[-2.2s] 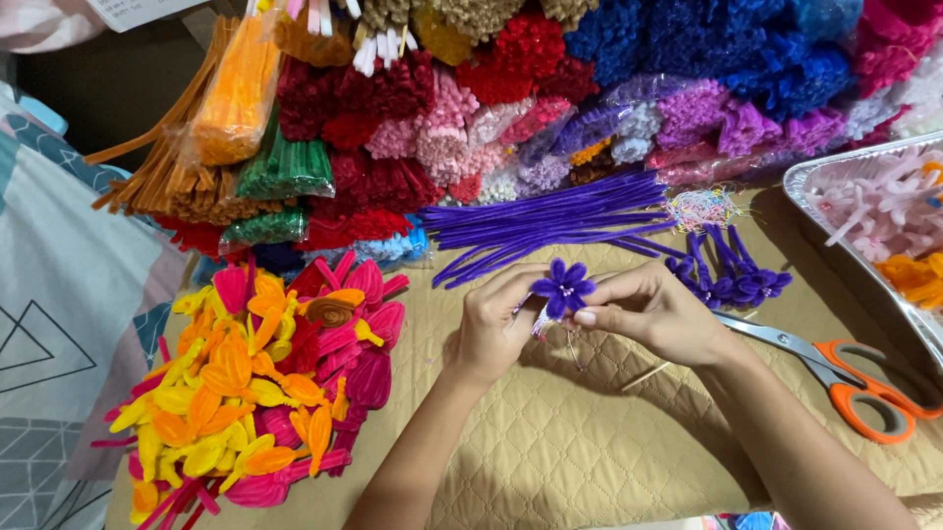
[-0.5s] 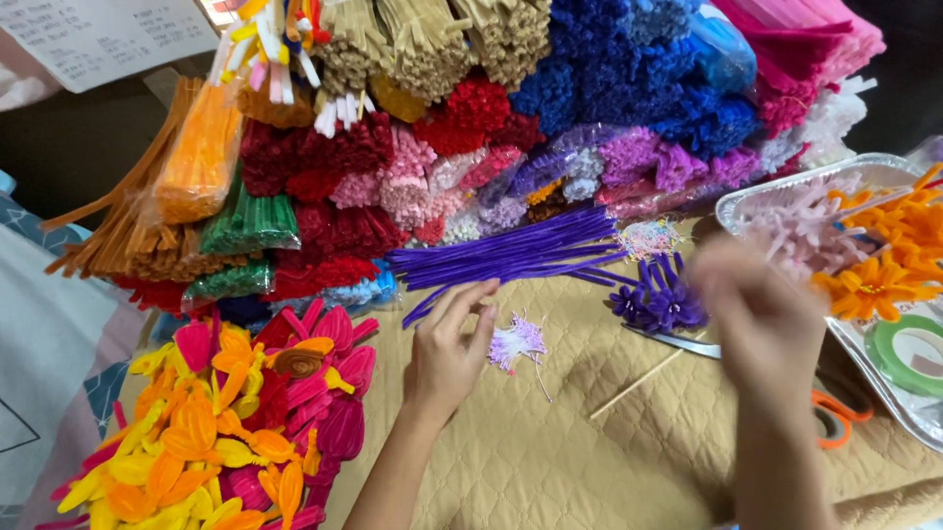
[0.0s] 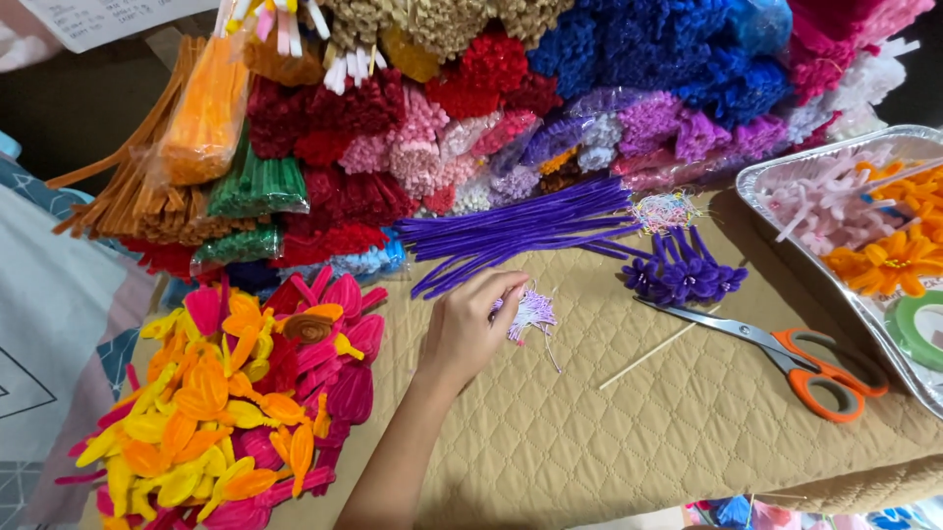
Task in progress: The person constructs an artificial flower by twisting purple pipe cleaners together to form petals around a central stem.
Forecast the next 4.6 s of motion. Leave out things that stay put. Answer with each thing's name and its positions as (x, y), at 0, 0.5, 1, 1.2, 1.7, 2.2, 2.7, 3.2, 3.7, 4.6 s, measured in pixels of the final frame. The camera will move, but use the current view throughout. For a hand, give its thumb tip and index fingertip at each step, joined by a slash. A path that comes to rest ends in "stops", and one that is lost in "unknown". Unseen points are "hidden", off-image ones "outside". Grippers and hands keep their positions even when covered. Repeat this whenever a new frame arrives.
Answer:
purple pipe cleaner: hidden hidden hidden hidden hidden hidden (502, 186) (518, 260) (639, 294) (627, 273)
left hand: (521, 290)/(531, 279) (505, 285)/(513, 274) (468, 262)/(467, 238) (468, 263)/(467, 240) (464, 257)/(465, 238) (459, 257)/(458, 237) (453, 244)/(444, 215) (499, 261)/(494, 252) (529, 372)/(534, 366) (530, 367)/(531, 364)

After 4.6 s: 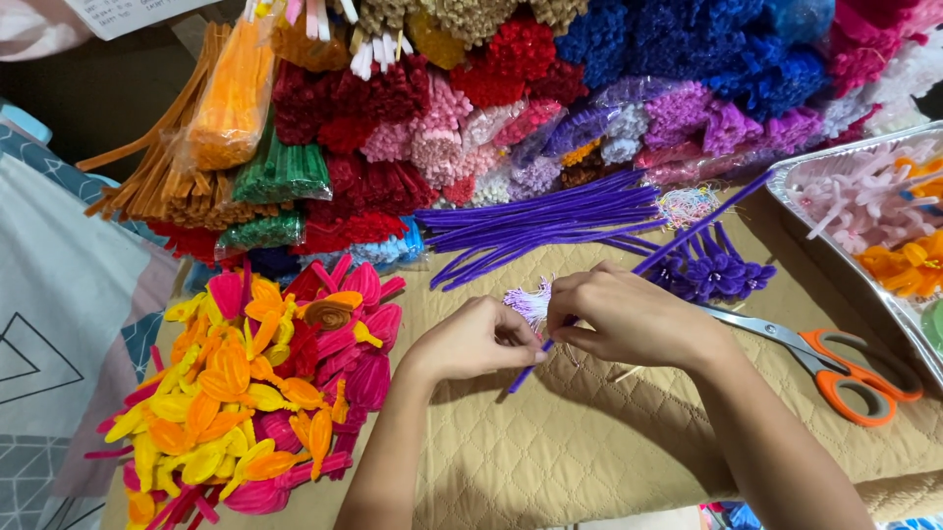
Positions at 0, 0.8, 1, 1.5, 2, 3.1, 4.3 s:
purple pipe cleaner: (638, 271) (533, 277) (535, 364) (543, 263) (526, 256) (512, 247) (550, 339)
left hand: (536, 363)/(537, 360) (525, 287)/(520, 291) (517, 273)/(514, 290) (539, 279)/(540, 270) (507, 272)/(513, 260) (508, 263)/(518, 251) (545, 344)/(548, 345)
right hand: (557, 339)/(559, 342) (544, 288)/(543, 291) (525, 302)/(523, 301) (546, 257)/(549, 261) (515, 267)/(521, 273) (521, 264)/(524, 247) (577, 341)/(555, 324)

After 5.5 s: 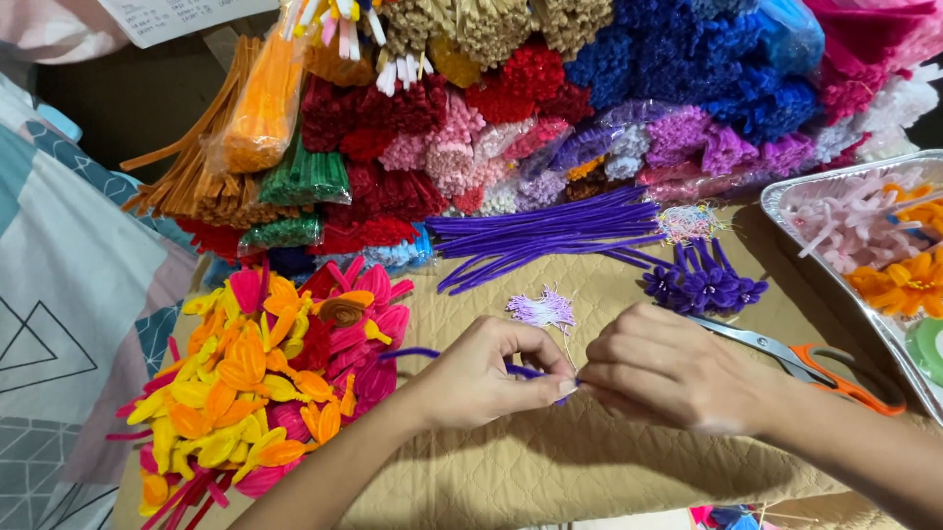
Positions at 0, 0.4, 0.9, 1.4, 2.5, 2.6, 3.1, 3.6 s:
purple pipe cleaner: (528, 372) (531, 320) (529, 255) (517, 283) (536, 327) (535, 328) (533, 327) (540, 309)
left hand: (564, 389)/(567, 384) (573, 336)/(572, 323) (526, 263)/(531, 246) (524, 304)/(521, 306) (532, 358)/(530, 369) (531, 359)/(528, 369) (534, 357)/(528, 363) (545, 332)/(542, 337)
right hand: (581, 382)/(576, 377) (630, 314)/(588, 302) (551, 271)/(540, 259) (544, 290)/(536, 293) (545, 314)/(552, 310) (545, 313)/(551, 309) (541, 306)/(545, 301) (550, 298)/(545, 294)

